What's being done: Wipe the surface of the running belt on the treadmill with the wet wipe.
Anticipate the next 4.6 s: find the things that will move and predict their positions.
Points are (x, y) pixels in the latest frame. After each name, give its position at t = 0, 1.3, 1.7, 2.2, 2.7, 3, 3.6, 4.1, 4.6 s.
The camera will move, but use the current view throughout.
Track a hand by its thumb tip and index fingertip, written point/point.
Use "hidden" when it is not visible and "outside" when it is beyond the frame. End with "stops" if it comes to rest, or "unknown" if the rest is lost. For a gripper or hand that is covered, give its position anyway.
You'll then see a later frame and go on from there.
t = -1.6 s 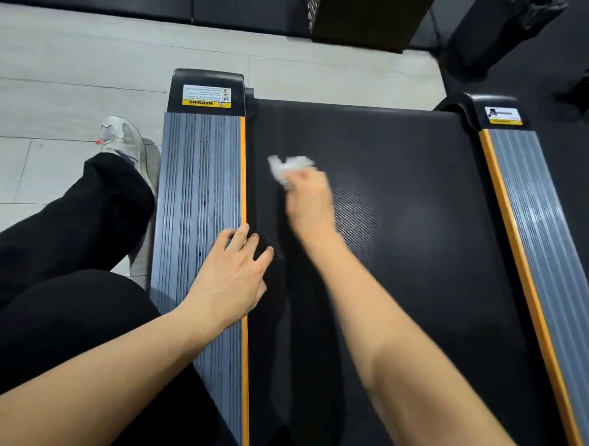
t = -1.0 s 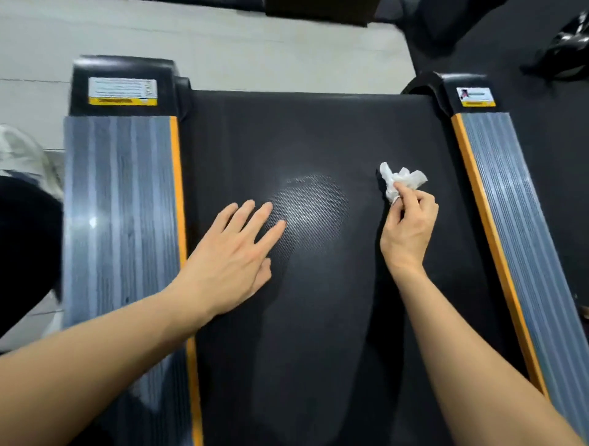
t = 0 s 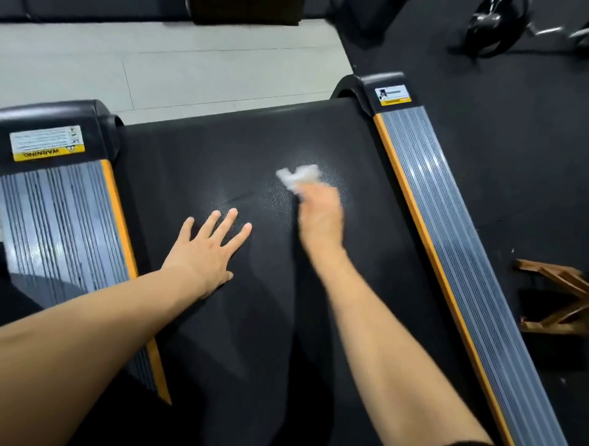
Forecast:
crumpled white wet wipe: (300, 177) (261, 222) (236, 178) (282, 156) (270, 135) (121, 172) (126, 149) (120, 124) (341, 108)
left hand: (235, 268)/(247, 220) (235, 268)/(246, 221) (189, 283)/(209, 244) (177, 274)/(178, 237) (171, 264)/(167, 229) (163, 253)/(150, 214) (166, 247)/(145, 204) (172, 248)/(149, 207) (262, 237)/(254, 166)
right hand: (305, 197)/(292, 187) (276, 239)/(258, 226) (242, 196)/(220, 178) (290, 176)/(279, 162) (275, 152)/(271, 146) (130, 200)/(122, 196) (139, 171)/(126, 165) (134, 152)/(124, 147) (343, 126)/(341, 120)

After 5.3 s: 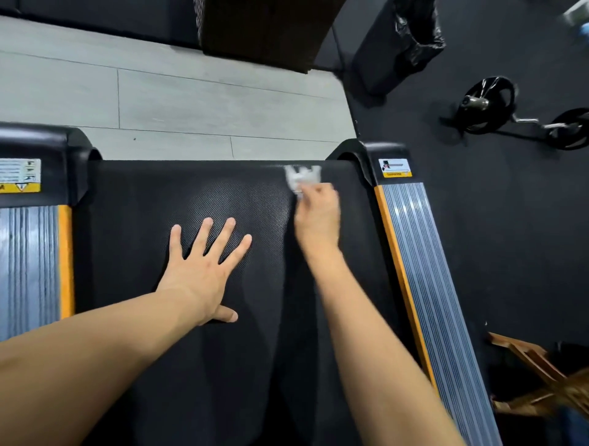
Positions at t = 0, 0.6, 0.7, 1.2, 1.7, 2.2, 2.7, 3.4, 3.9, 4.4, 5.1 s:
crumpled white wet wipe: (302, 177) (259, 220) (276, 221) (265, 252) (259, 232) (360, 209) (348, 157) (232, 151) (263, 155) (207, 154) (221, 151)
left hand: (242, 312)/(246, 232) (243, 314)/(246, 233) (244, 314)/(247, 233) (243, 315)/(248, 234) (244, 315)/(247, 233) (227, 247)/(222, 211) (210, 239)/(211, 200) (151, 305)/(172, 242) (156, 295)/(173, 237) (156, 286)/(167, 248) (193, 267)/(196, 218)
right hand: (307, 202)/(299, 191) (270, 242)/(260, 224) (289, 241)/(276, 220) (271, 272)/(263, 266) (263, 255)/(254, 240) (357, 226)/(358, 212) (354, 169)/(350, 161) (244, 167)/(239, 162) (271, 178)/(266, 171) (227, 176)/(215, 165) (235, 159)/(223, 161)

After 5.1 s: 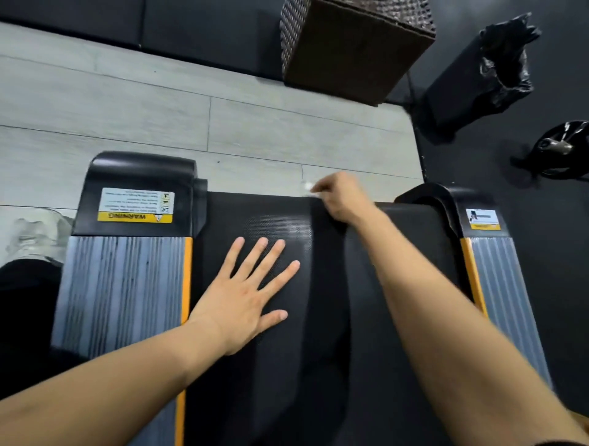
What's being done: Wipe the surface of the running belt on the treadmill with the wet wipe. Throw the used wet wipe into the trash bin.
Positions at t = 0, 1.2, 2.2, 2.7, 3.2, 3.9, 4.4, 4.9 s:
crumpled white wet wipe: (312, 188) (401, 210) (336, 235) (346, 224) (403, 258) (246, 331) (76, 274) outside
left hand: (288, 306)/(295, 257) (224, 325)/(243, 274) (291, 365)/(303, 295) (296, 366)/(311, 299) (297, 367)/(311, 298) (194, 407)/(202, 343) unknown
right hand: (324, 197)/(312, 197) (403, 236)/(394, 227) (351, 256)/(337, 243) (363, 243)/(351, 231) (400, 288)/(392, 275) (251, 374)/(235, 350) (90, 313)/(79, 268) outside

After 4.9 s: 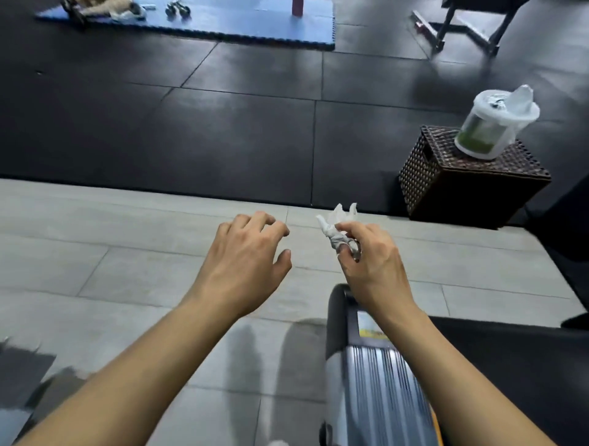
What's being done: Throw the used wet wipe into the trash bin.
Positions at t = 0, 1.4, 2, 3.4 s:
crumpled white wet wipe: (340, 227) outside outside outside
left hand: (288, 246)/(284, 229) outside outside outside
right hand: (345, 249)/(339, 229) outside outside outside

